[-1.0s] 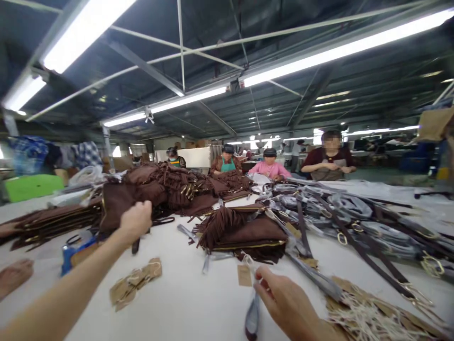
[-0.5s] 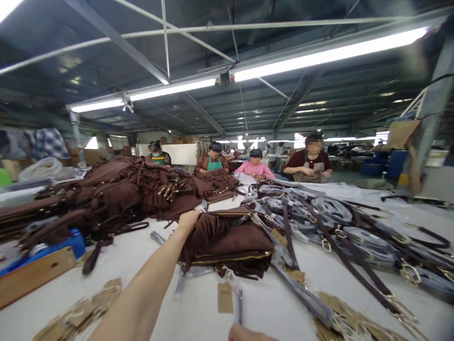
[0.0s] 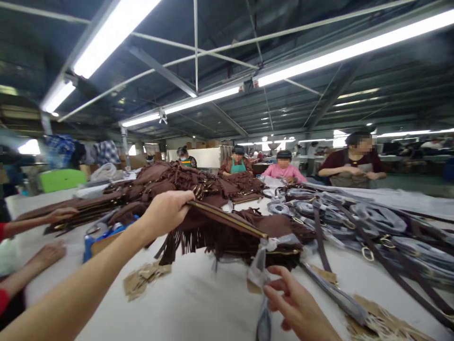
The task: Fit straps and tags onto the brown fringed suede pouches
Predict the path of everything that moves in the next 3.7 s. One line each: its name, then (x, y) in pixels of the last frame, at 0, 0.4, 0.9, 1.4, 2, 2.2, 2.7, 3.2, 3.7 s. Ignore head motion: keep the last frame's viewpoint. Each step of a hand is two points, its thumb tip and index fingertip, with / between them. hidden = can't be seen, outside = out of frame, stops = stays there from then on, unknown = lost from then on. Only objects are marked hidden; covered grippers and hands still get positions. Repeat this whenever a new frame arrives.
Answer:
brown fringed suede pouch: (224, 260) (179, 320) (177, 324) (196, 316) (190, 314) (184, 312) (190, 300) (235, 320) (235, 320)
right hand: (267, 287)/(265, 277) (258, 316)/(246, 298) (248, 338)/(235, 327) (266, 302)/(254, 302) (244, 329)/(235, 329) (269, 290)/(264, 293) (407, 257)/(371, 260) unknown

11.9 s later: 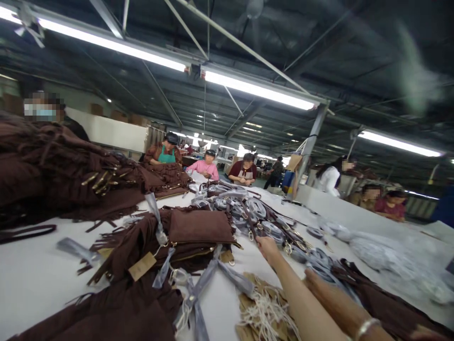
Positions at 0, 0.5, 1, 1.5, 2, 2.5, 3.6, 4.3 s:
brown fringed suede pouch: (117, 317) (117, 317) (117, 317) (117, 317) (117, 317) (117, 317) outside outside
plastic-wrapped coiled strap with gold clasps: hidden (245, 219) outside outside outside outside outside outside
right hand: (249, 233)/(249, 233) (238, 222)/(240, 229) (171, 282)/(196, 299) outside outside outside outside outside

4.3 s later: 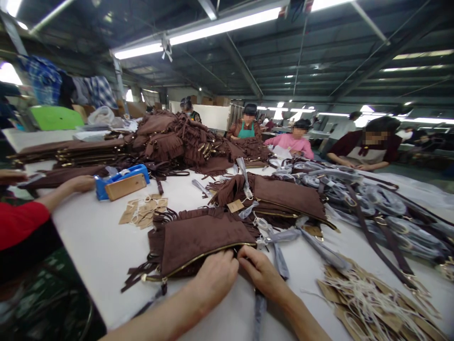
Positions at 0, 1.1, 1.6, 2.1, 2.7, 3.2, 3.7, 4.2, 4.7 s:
plastic-wrapped coiled strap with gold clasps: (260, 315) (260, 315) (260, 320) (261, 322) (259, 322) (249, 314) (247, 303) (240, 313) (238, 322)
left hand: (227, 269)/(235, 268) (230, 244)/(240, 246) (230, 244)/(239, 237) (231, 244)/(243, 240) (227, 238)/(237, 233) (225, 241)/(234, 240) (236, 234)/(229, 239) (239, 244)/(233, 245) (232, 259)/(237, 263)
right hand: (240, 259)/(241, 266) (244, 248)/(245, 257) (245, 254)/(243, 263) (247, 253)/(244, 263) (245, 254)/(240, 262) (238, 245)/(232, 250) (250, 227)/(246, 235) (244, 231)/(242, 242) (246, 235)/(241, 245)

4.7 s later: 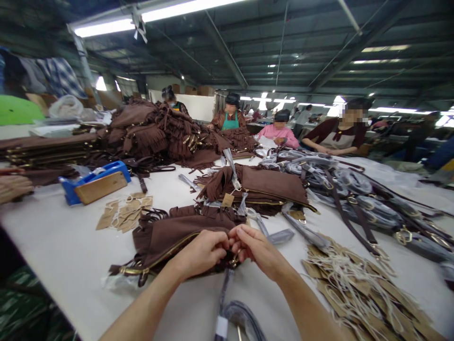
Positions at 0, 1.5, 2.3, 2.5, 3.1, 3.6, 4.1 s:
plastic-wrapped coiled strap with gold clasps: (231, 317) (235, 318) (225, 312) (224, 311) (222, 299) (222, 270) (222, 273)
left hand: (222, 254)/(227, 257) (244, 267)/(240, 263) (235, 233)/(225, 246) (235, 234)/(229, 242) (227, 223)/(226, 232) (229, 233)/(226, 238) (227, 232)/(225, 239)
right hand: (235, 229)/(231, 238) (243, 230)/(241, 242) (229, 247)/(227, 245) (231, 243)/(231, 250) (227, 236)/(221, 241) (229, 228)/(228, 235) (231, 228)/(233, 240)

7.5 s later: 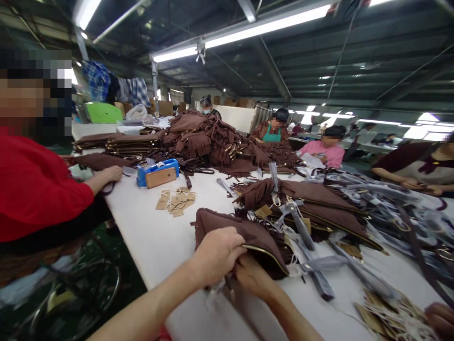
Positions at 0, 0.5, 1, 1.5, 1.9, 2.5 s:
brown fringed suede pouch: (241, 242) (234, 240) (230, 246) (223, 242) (226, 239) (234, 240)
left hand: (243, 250)/(242, 260) (231, 244)/(235, 249) (175, 285)/(185, 273) (174, 264)/(185, 263) (214, 267)/(237, 260) (181, 254)/(194, 244)
right hand: (228, 260)/(219, 252) (225, 253)/(217, 245) (213, 293)/(210, 300) (268, 266)/(260, 268) (293, 265)/(288, 271) (299, 259)/(300, 264)

